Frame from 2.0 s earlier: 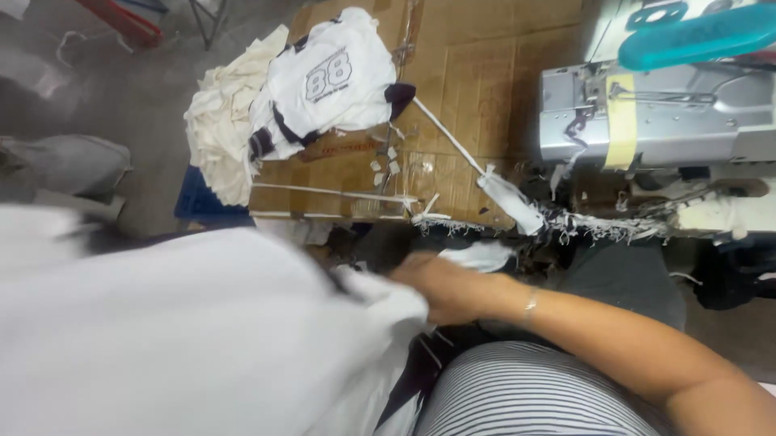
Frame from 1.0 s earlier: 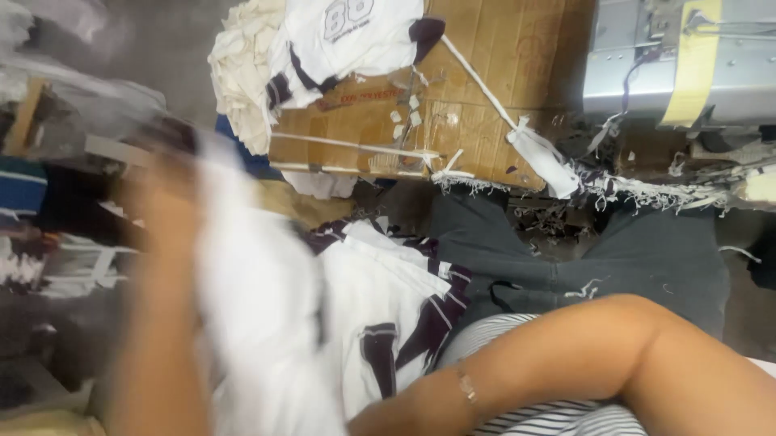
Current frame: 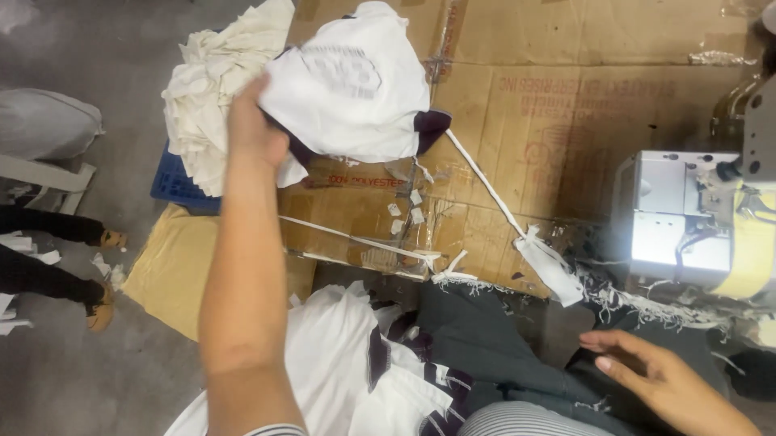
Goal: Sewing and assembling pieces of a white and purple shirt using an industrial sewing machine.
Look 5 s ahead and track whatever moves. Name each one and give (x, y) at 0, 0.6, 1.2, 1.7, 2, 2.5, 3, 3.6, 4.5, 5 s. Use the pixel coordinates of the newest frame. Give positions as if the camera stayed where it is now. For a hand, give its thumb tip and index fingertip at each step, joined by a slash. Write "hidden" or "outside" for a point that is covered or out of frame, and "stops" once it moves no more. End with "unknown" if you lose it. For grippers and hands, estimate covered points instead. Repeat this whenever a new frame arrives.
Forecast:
white and purple shirt with 88 print: (348, 87) (402, 141) hidden (463, 213) (466, 178) (456, 185) (493, 184) (479, 185) (484, 184) (494, 187)
left hand: (274, 79)/(279, 70) (306, 49)/(307, 31) (365, 52)/(360, 14) (443, 157)/(444, 121) (572, 384)/(592, 326) (556, 360)/(557, 356) (607, 403)/(577, 401) (585, 379)/(565, 384) stops
right hand: (599, 363)/(578, 341) (494, 289)/(523, 179) (273, 185)/(316, 79) (535, 349)/(514, 313) (582, 389)/(557, 333) (621, 401)/(589, 370) (659, 393)/(594, 372) (632, 415)/(636, 429) (645, 415)/(636, 416) (652, 415)/(649, 416)

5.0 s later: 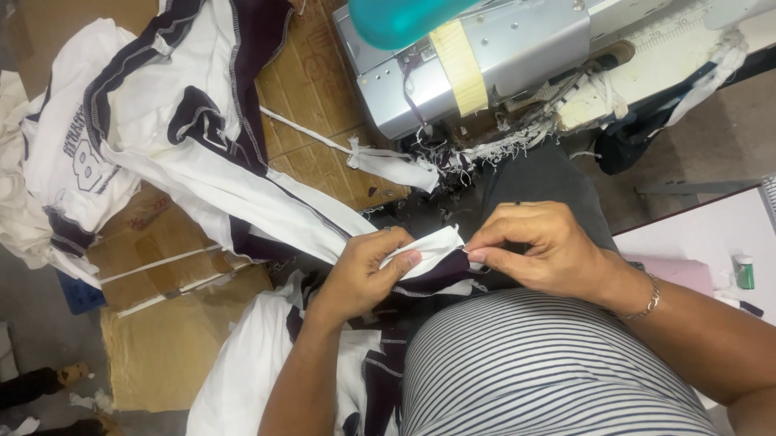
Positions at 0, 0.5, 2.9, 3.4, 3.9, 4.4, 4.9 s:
white and purple shirt with 88 print: (202, 139) (204, 141) (178, 130) (192, 131) stops
small metal thread snips: hidden hidden hidden (489, 234) (473, 238) stops
left hand: (418, 253)/(414, 265) (422, 254)/(416, 266) (448, 241)/(460, 209) (456, 251)/(469, 211) (463, 259)/(475, 214) stops
right hand: (467, 249)/(465, 252) (459, 237)/(452, 222) unknown

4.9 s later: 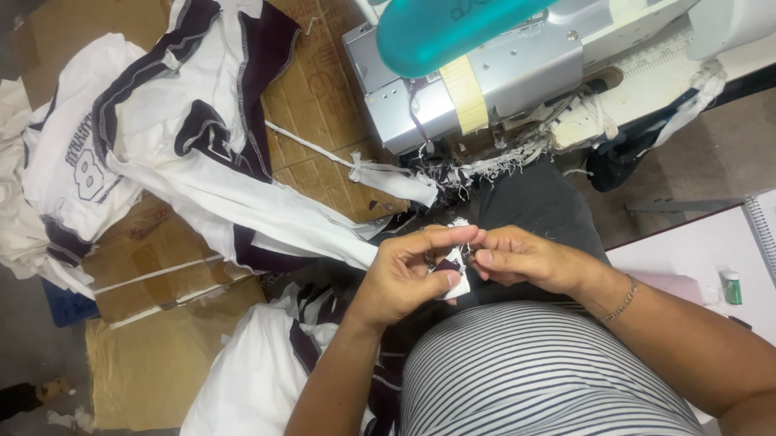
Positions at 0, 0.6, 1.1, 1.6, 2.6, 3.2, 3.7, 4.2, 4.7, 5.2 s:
small metal thread snips: (469, 256) (466, 262) (503, 220) (504, 232) hidden hidden (517, 260) (506, 254) (512, 247) (477, 273)
left hand: (463, 278)/(472, 226) (464, 284)/(474, 229) outside/(188, 407) (410, 230)/(414, 223) (387, 321)/(393, 314) (469, 318)/(466, 236) (437, 309)/(435, 301) (477, 289)/(460, 285) (467, 292)/(486, 285) (461, 290)/(479, 253)
right hand: (477, 253)/(486, 283) (472, 263)/(487, 296) (481, 240)/(517, 238) (482, 243)/(497, 249) (473, 328)/(431, 289) (460, 310)/(481, 310) (487, 280)/(500, 292) (494, 269)/(497, 277) (484, 258)/(487, 265) (483, 267)/(482, 295)

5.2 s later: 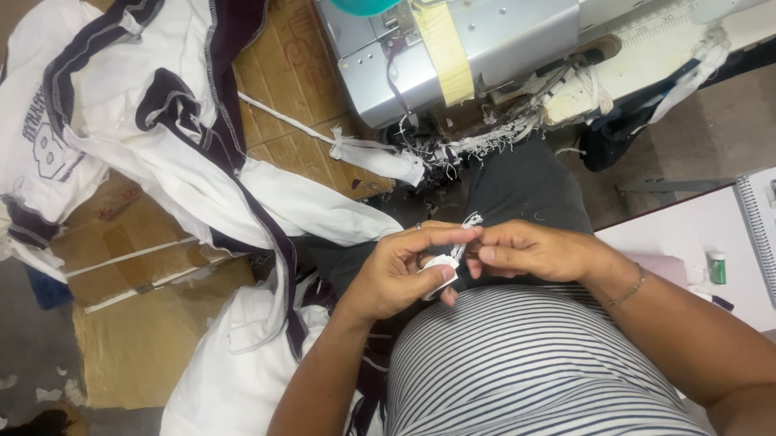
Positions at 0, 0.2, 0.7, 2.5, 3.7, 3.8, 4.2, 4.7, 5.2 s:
white and purple shirt with 88 print: (173, 131) (174, 129) (172, 131) (197, 154) (187, 133) (189, 124) (192, 126) (197, 130) (200, 142)
left hand: (453, 271)/(473, 233) (454, 273)/(473, 233) (456, 276)/(475, 234) (497, 329)/(521, 300) (397, 211)/(390, 208) (396, 218)/(397, 199) (387, 225)/(390, 220) (376, 266)/(375, 263) (255, 292)/(247, 275)
right hand: (477, 247)/(475, 275) (467, 251)/(471, 282) (460, 259)/(471, 285) (531, 129)/(518, 154) (478, 267)/(469, 267) (481, 265)/(472, 268) (462, 252)/(445, 206) (422, 243)/(423, 236) (482, 261)/(469, 273)

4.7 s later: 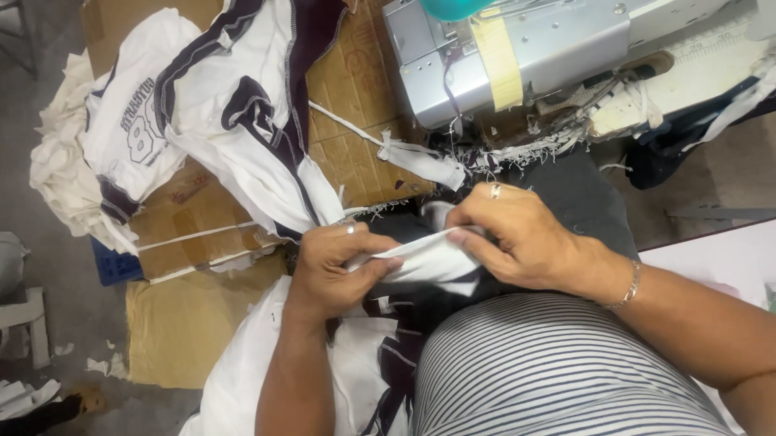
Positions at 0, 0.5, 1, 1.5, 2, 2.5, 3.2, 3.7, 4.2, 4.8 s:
white and purple shirt with 88 print: (249, 131) (251, 141) (248, 149) (252, 149) (251, 152) (246, 149) (300, 191) (298, 190) (298, 191) (291, 188)
left hand: (401, 261)/(401, 258) (290, 274)/(284, 258) (483, 281)/(469, 251) (506, 288)/(478, 255) (513, 293)/(478, 259) (481, 272)/(458, 273) (444, 348)/(458, 333) (454, 322)/(446, 340) (457, 331)/(443, 323) (471, 339)/(461, 322)
right hand: (447, 244)/(449, 239) (505, 263)/(492, 276) (496, 241)/(489, 232) (494, 264)/(491, 216) (481, 276)/(479, 218) (485, 269)/(483, 223) (523, 329)/(505, 326) (495, 311)/(506, 311) (495, 314)/(494, 311) (478, 324)/(502, 322)

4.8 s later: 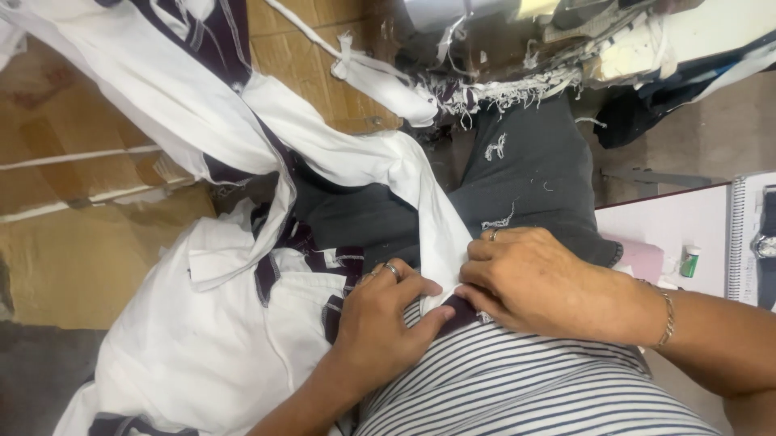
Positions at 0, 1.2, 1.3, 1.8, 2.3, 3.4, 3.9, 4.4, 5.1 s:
white and purple shirt with 88 print: (230, 103) outside outside outside outside outside outside outside outside
left hand: (448, 310)/(436, 291) outside outside outside outside outside (452, 9)/outside outside outside
right hand: (457, 294)/(481, 292) (538, 96)/(494, 63) (535, 56)/(514, 36) outside outside outside outside outside outside

